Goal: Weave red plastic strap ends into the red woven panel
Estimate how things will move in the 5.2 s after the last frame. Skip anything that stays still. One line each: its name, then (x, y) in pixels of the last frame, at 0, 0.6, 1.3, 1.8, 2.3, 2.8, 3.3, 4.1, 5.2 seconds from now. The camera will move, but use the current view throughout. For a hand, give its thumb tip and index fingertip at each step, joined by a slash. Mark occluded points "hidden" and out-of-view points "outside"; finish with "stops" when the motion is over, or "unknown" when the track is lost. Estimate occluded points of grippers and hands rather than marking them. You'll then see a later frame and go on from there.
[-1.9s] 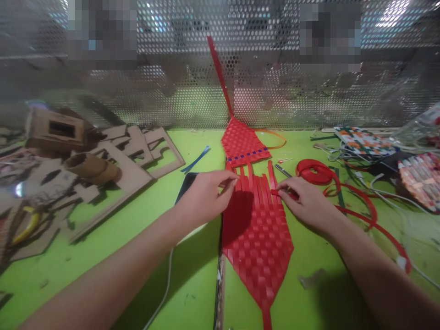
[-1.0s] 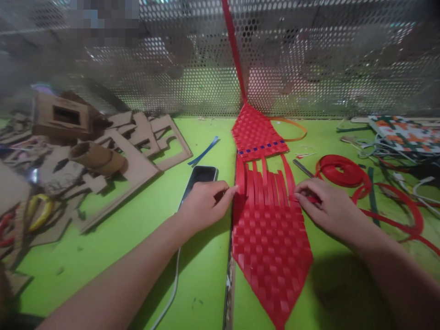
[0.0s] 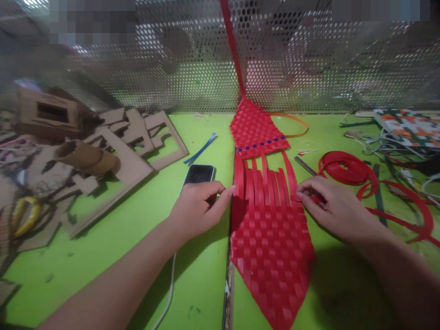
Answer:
left hand: (234, 191)/(223, 209) (236, 196)/(230, 208) (245, 215)/(256, 212) (243, 212)/(252, 209) (246, 218)/(255, 212) (247, 217)/(254, 214) stops
right hand: (300, 195)/(298, 196) (303, 191)/(303, 192) (312, 187)/(311, 187) (309, 188)/(307, 188) (312, 191)/(303, 188) (305, 196)/(298, 193) (304, 191)/(298, 182) (302, 196)/(297, 198) (293, 199)/(300, 206)

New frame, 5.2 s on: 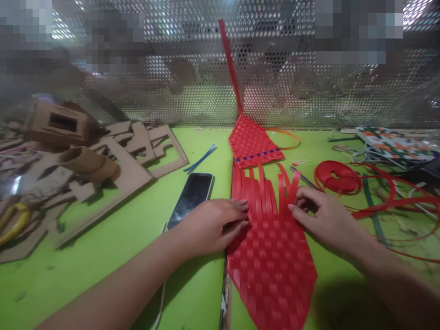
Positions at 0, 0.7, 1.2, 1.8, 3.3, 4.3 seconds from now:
left hand: (248, 225)/(253, 224) (247, 225)/(252, 225) (246, 225)/(252, 224) (246, 224)/(252, 223) (265, 249)/(272, 220) (272, 259)/(274, 219)
right hand: (290, 207)/(298, 213) (293, 215)/(297, 222) (291, 207)/(285, 205) (294, 209)/(283, 207) (284, 206)/(282, 193) (286, 211)/(283, 185)

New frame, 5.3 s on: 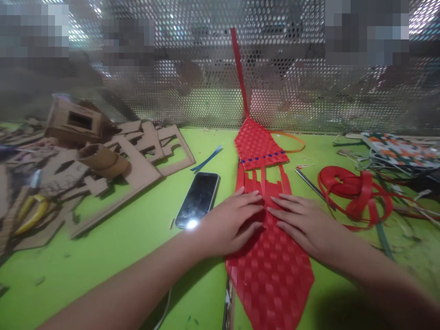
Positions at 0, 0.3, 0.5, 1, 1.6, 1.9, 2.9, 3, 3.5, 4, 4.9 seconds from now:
left hand: (261, 226)/(267, 212) (265, 188)/(265, 180) (267, 173)/(266, 172) (271, 187)/(270, 191) (260, 201)/(267, 205) (259, 203)/(264, 207) (259, 204)/(259, 210) (259, 204)/(259, 209) (260, 205)/(259, 211) (257, 201)/(255, 207) (259, 206)/(260, 207)

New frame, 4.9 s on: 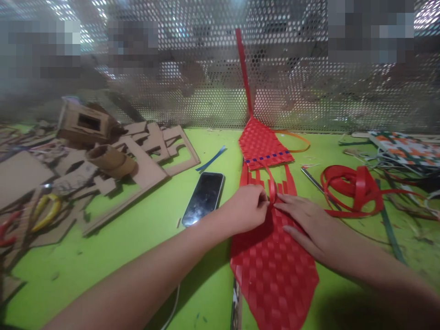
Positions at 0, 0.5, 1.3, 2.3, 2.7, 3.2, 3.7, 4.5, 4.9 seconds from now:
left hand: (264, 206)/(265, 207) (255, 198)/(258, 199) unknown
right hand: (285, 228)/(273, 207) (285, 228)/(269, 209) (273, 231)/(265, 206) (273, 231)/(265, 206) (273, 232)/(265, 204) (273, 231)/(266, 203) (274, 227)/(265, 202) (263, 222)/(254, 209) (264, 226)/(255, 209)

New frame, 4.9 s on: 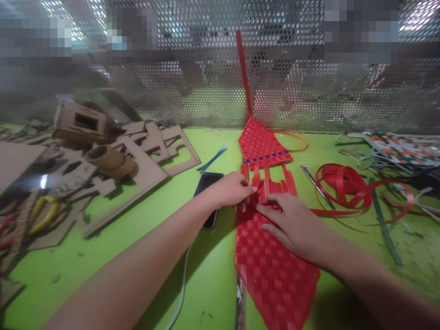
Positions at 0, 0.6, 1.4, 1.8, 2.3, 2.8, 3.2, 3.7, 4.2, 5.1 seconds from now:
left hand: (258, 189)/(250, 199) (253, 196)/(247, 199) (248, 207)/(244, 210) (231, 208)/(223, 207) (240, 207)/(229, 209) (264, 220)/(255, 202) (265, 219)/(252, 206) (263, 219)/(252, 210) (259, 214)/(249, 205) (271, 233)/(254, 208)
right hand: (265, 224)/(256, 208) (265, 224)/(255, 208) (266, 224)/(255, 205) (266, 225)/(254, 206) (272, 228)/(262, 207) (281, 231)/(282, 207) (283, 230)/(285, 208) stops

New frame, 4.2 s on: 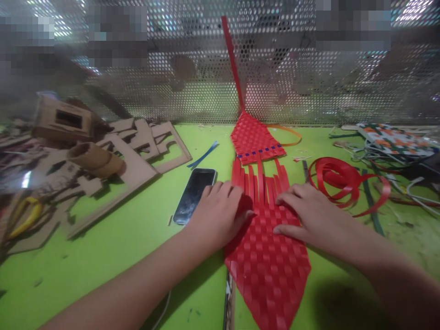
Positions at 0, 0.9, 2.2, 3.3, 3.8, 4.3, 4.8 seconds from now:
left hand: (250, 209)/(240, 201) (263, 228)/(246, 203) (273, 243)/(248, 215) (273, 247)/(245, 218) (273, 246)/(246, 215) (272, 241)/(246, 220) (232, 194)/(229, 195)
right hand: (275, 225)/(277, 207) (275, 222)/(276, 205) (292, 241)/(289, 219) (301, 250)/(292, 226) (302, 252)/(295, 236) unknown

